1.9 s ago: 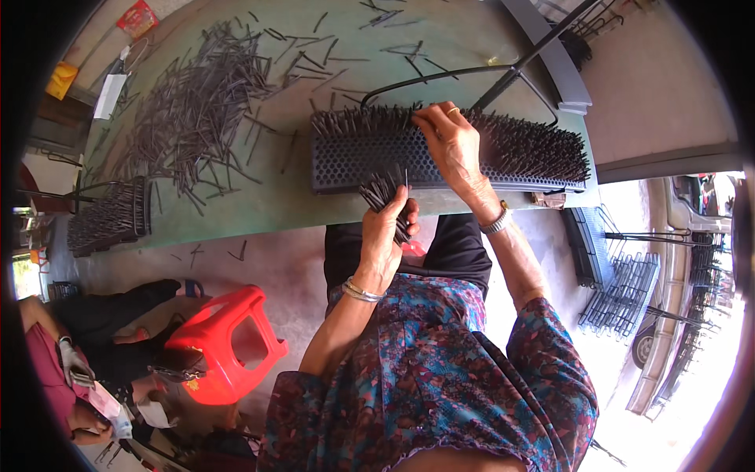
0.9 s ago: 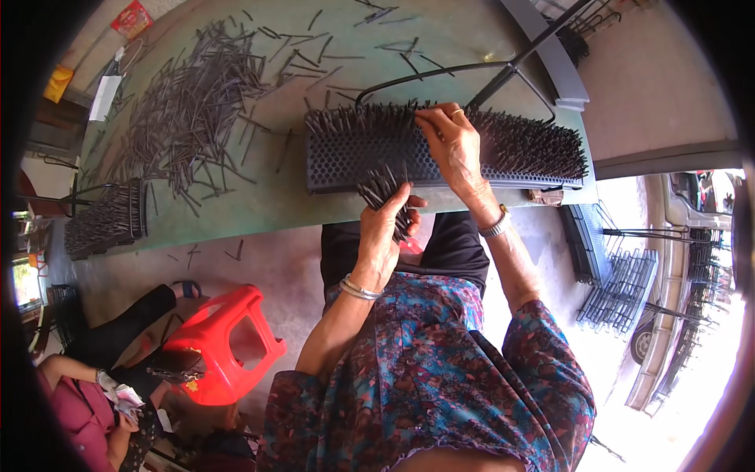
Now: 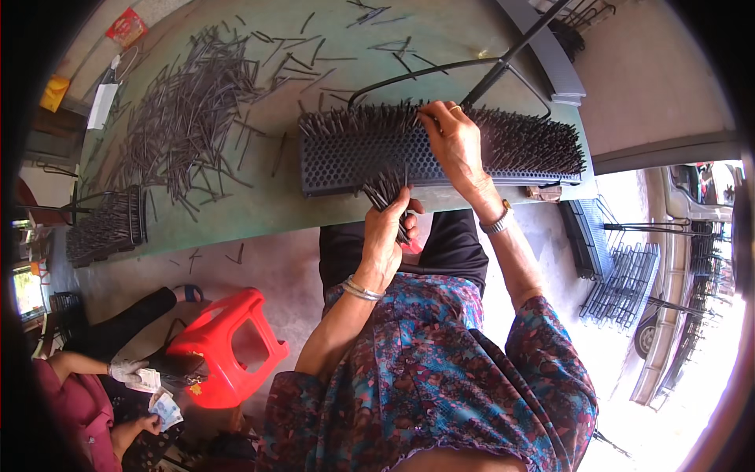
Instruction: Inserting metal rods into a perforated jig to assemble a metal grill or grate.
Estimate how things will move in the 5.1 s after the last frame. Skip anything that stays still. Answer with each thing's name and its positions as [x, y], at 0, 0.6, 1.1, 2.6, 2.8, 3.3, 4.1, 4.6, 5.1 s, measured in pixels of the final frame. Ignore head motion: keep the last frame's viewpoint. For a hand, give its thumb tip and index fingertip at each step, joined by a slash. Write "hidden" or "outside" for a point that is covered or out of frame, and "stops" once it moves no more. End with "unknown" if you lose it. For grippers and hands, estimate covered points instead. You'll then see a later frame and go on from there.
bundle of thin metal rods: [387, 195] [393, 191] [389, 196] [404, 194] [402, 194] [400, 196] [397, 193] [406, 194] [404, 194]
left hand: [404, 188]/[412, 192] [412, 183]/[418, 190] [409, 187]/[414, 194] [421, 185]/[428, 188] [416, 187]/[423, 188] [417, 187]/[424, 193] [417, 184]/[425, 193] [428, 187]/[431, 188] [418, 187]/[426, 187]
right hand: [424, 115]/[426, 108] [432, 148]/[431, 142] [442, 109]/[446, 107] [459, 115]/[460, 113] [457, 113]/[458, 111] [454, 113]/[455, 111] [432, 149]/[432, 135] [445, 158]/[441, 157] [470, 113]/[472, 110]

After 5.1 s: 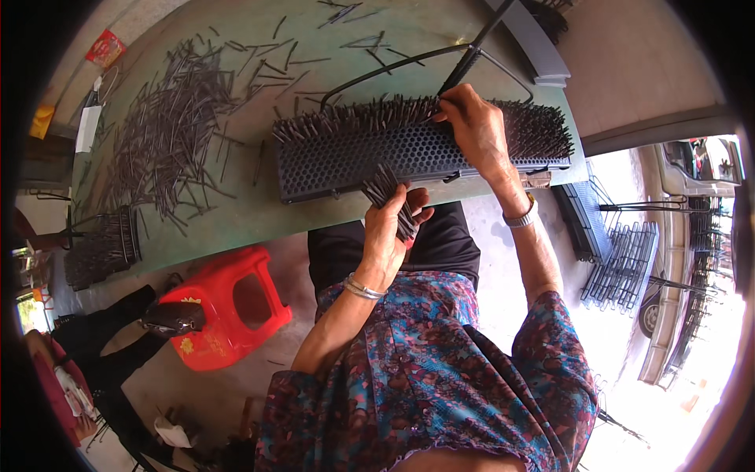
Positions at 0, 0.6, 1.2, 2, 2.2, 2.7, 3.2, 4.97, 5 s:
left hand: [399, 184]/[407, 183] [404, 183]/[409, 183] [405, 184]/[411, 183] [412, 183]/[418, 182] [416, 183]/[422, 184] [408, 179]/[418, 177] [405, 183]/[413, 183] [408, 178]/[420, 181] [410, 179]/[422, 181]
right hand: [446, 104]/[448, 100] [442, 102]/[443, 99] [427, 111]/[426, 100] [415, 165]/[412, 162] [422, 164]/[418, 163] [456, 104]/[455, 99] [436, 114]/[432, 105] [471, 132]/[467, 127] [474, 127]/[470, 121]

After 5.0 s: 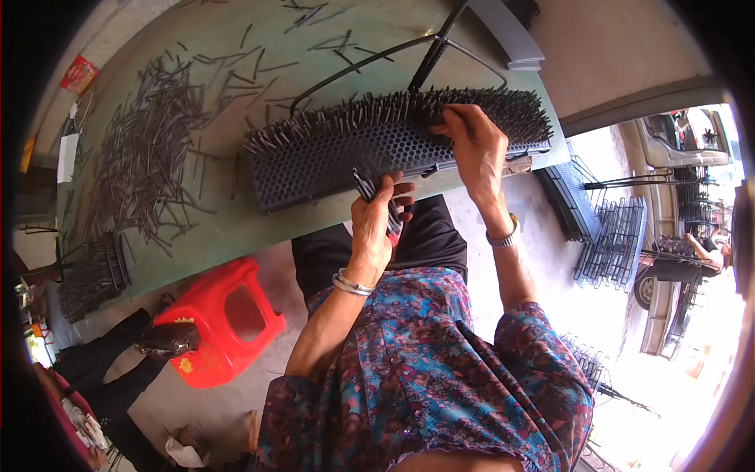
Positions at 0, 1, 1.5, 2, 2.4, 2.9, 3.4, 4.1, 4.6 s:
bundle of thin metal rods: [372, 189] [372, 189] [373, 191] [394, 198] [395, 198] [371, 188] [378, 191] stops
left hand: [387, 177]/[399, 177] [391, 180]/[401, 181] [398, 181]/[412, 181] [414, 192]/[428, 199] [416, 195]/[427, 204] [393, 174]/[410, 182] [390, 179]/[405, 186] stops
right hand: [447, 118]/[443, 113] [425, 109]/[427, 101] [407, 154]/[409, 138] [416, 172]/[409, 170] [421, 170]/[409, 168] [464, 142]/[460, 137] [458, 124]/[459, 119] [451, 122]/[450, 118] [437, 125]/[438, 120]

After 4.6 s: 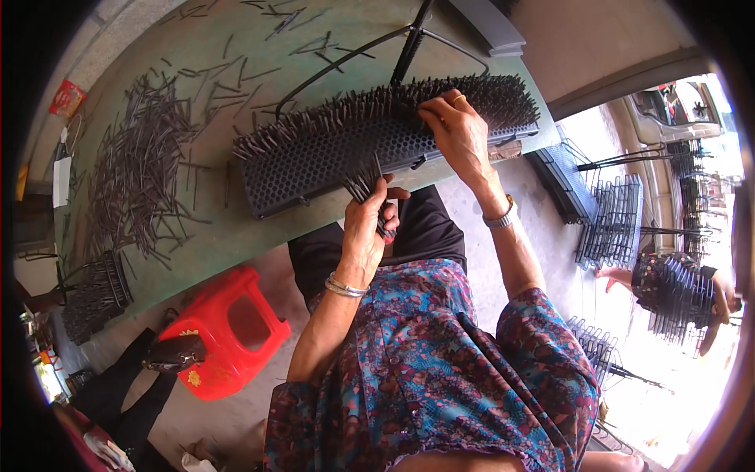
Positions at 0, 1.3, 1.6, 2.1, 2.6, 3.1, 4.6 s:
bundle of thin metal rods: [367, 189] [383, 198] [371, 188] [365, 188] [371, 191] [377, 189] [368, 193]
left hand: [382, 177]/[392, 179] [408, 194]/[415, 200] [389, 173]/[404, 177] [377, 177]/[387, 178] [391, 179]/[402, 182] [399, 184]/[409, 188] [389, 182]/[406, 190]
right hand: [423, 116]/[423, 110] [418, 172]/[416, 172] [464, 139]/[465, 134] [442, 125]/[444, 118] [433, 120]/[436, 114] [410, 164]/[409, 152] [455, 149]/[453, 145]

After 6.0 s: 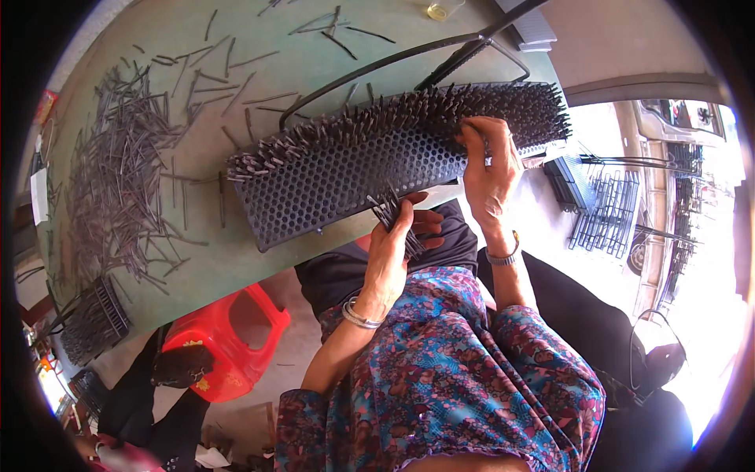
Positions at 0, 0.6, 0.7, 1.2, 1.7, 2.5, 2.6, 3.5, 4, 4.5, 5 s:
left hand: [405, 201]/[423, 198] [401, 204]/[421, 206] [401, 204]/[421, 206] [401, 205]/[416, 212] [405, 205]/[420, 212] [414, 202]/[426, 209] [416, 201]/[426, 209] [408, 192]/[425, 198] [408, 191]/[423, 191] [410, 199]/[422, 197] [422, 208]/[436, 205]
right hand: [469, 132]/[469, 124] [463, 137]/[464, 129] [463, 139]/[464, 131] [471, 133]/[471, 125] [450, 126]/[453, 115] [441, 124]/[443, 112] [438, 126]/[441, 111] [466, 169]/[461, 165] [481, 145]/[483, 138] [461, 138]/[464, 133] [441, 190]/[436, 177]

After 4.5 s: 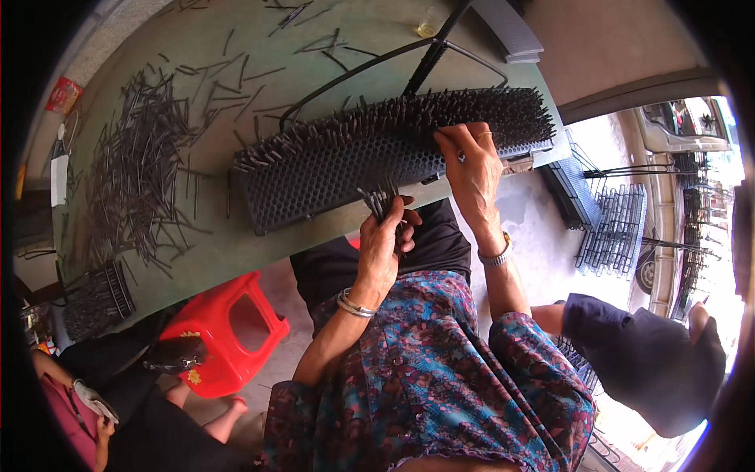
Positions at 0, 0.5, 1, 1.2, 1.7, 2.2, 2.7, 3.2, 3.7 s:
bundle of thin metal rods: [381, 204] [390, 210] [401, 216] [401, 217] [389, 208] stops
left hand: [397, 196]/[411, 197] [406, 202]/[422, 203] [414, 210]/[431, 219] [416, 214]/[431, 225] [403, 198]/[423, 207] [394, 189]/[412, 196] [387, 191]/[408, 194] [392, 195]/[412, 197] [397, 199]/[416, 202]
right hand: [443, 139]/[447, 134] [424, 186]/[421, 175] [432, 189]/[425, 183] [429, 194]/[423, 189] [458, 179]/[456, 174] [475, 143]/[475, 136] [476, 145]/[476, 140] [472, 146]/[473, 141] [463, 153]/[463, 147]

